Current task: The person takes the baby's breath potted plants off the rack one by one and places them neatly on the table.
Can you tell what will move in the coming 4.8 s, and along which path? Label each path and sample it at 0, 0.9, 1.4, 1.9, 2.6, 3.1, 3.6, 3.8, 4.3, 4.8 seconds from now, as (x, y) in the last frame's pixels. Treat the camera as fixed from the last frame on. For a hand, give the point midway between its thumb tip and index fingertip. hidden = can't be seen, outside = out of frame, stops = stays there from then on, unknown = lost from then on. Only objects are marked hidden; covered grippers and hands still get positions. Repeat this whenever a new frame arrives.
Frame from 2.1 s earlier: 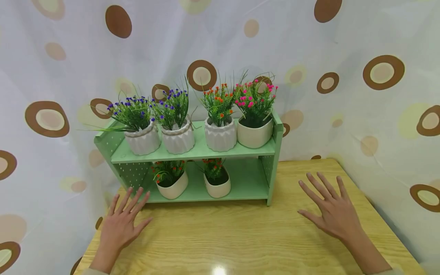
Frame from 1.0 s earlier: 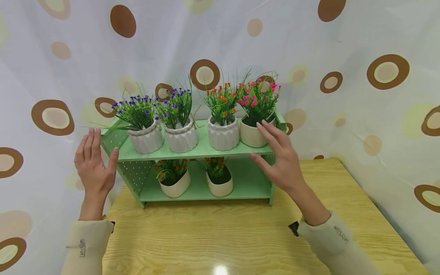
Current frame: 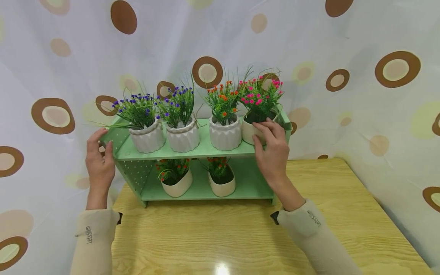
pink flowers in smooth cream pot: (260, 116) (260, 121) (261, 131) (265, 147) (284, 173) (309, 173) (320, 159) (317, 154) (310, 157) (305, 163)
right hand: (257, 129) (262, 137) (266, 149) (275, 169) (294, 196) (319, 196) (328, 179) (324, 173) (313, 171) (306, 174)

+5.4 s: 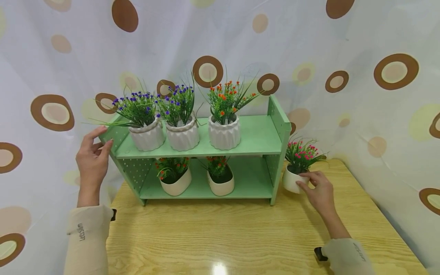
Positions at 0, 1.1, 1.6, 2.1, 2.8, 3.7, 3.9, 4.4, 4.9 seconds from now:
orange flowers in ribbed white pot: (224, 118) (224, 118) (224, 118) (224, 118) (224, 118) (225, 118) (225, 119) (232, 123) (243, 134)
right hand: (300, 177) (294, 180) (293, 180) (295, 176) (252, 141) (232, 130) (233, 130) (240, 136) (253, 148)

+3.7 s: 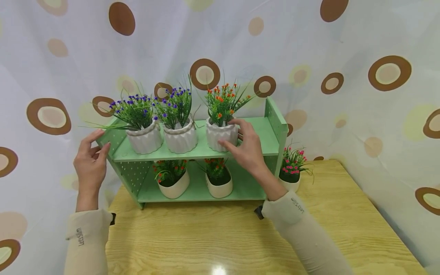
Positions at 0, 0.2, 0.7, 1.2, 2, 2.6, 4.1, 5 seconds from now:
orange flowers in ribbed white pot: (222, 120) (223, 120) (230, 124) (241, 136) (255, 174) (286, 189) (334, 168) (326, 171)
right hand: (229, 132) (230, 132) (237, 137) (250, 150) (264, 187) (293, 201) (335, 179) (327, 179)

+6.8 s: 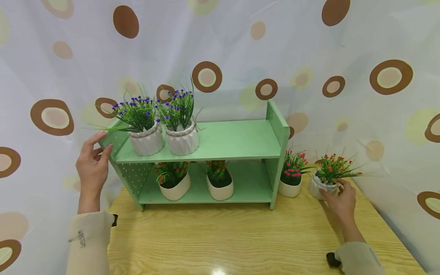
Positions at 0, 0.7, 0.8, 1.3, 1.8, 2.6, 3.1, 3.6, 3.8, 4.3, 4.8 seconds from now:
upright purple flowers in ribbed white pot: (180, 125) (180, 125) (180, 125) (180, 125) (180, 125) (181, 125) (190, 126) (200, 140) (202, 147) (213, 163) (229, 171)
right hand: (330, 182) (308, 171) (297, 166) (223, 139) (197, 130) (192, 132) (202, 134) (212, 148) (215, 155) (224, 170) (240, 178)

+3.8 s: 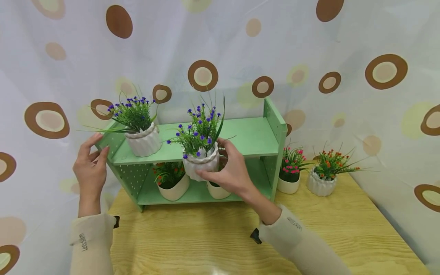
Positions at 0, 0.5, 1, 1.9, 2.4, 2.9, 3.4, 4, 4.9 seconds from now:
upright purple flowers in ribbed white pot: (200, 147) (211, 162) (228, 170) (269, 199) (291, 199) (306, 196) (305, 197) (302, 200) (300, 202)
right hand: (212, 154) (223, 169) (238, 177) (273, 200) (295, 197) (306, 198) (306, 198) (304, 200) (302, 203)

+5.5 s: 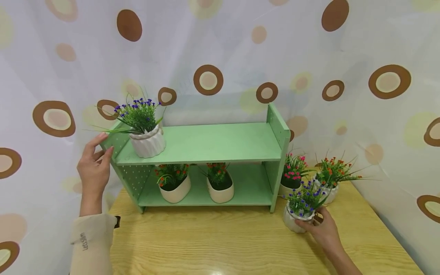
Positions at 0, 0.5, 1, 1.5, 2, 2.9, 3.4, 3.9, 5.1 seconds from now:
spreading purple flowers in ribbed white pot: (144, 129) (144, 129) (144, 129) (144, 129) (144, 129) (145, 129) (144, 130) (164, 133) (211, 149)
right hand: (304, 208) (304, 208) (306, 208) (313, 195) (246, 171) (161, 136) (159, 135) (176, 141) (220, 155)

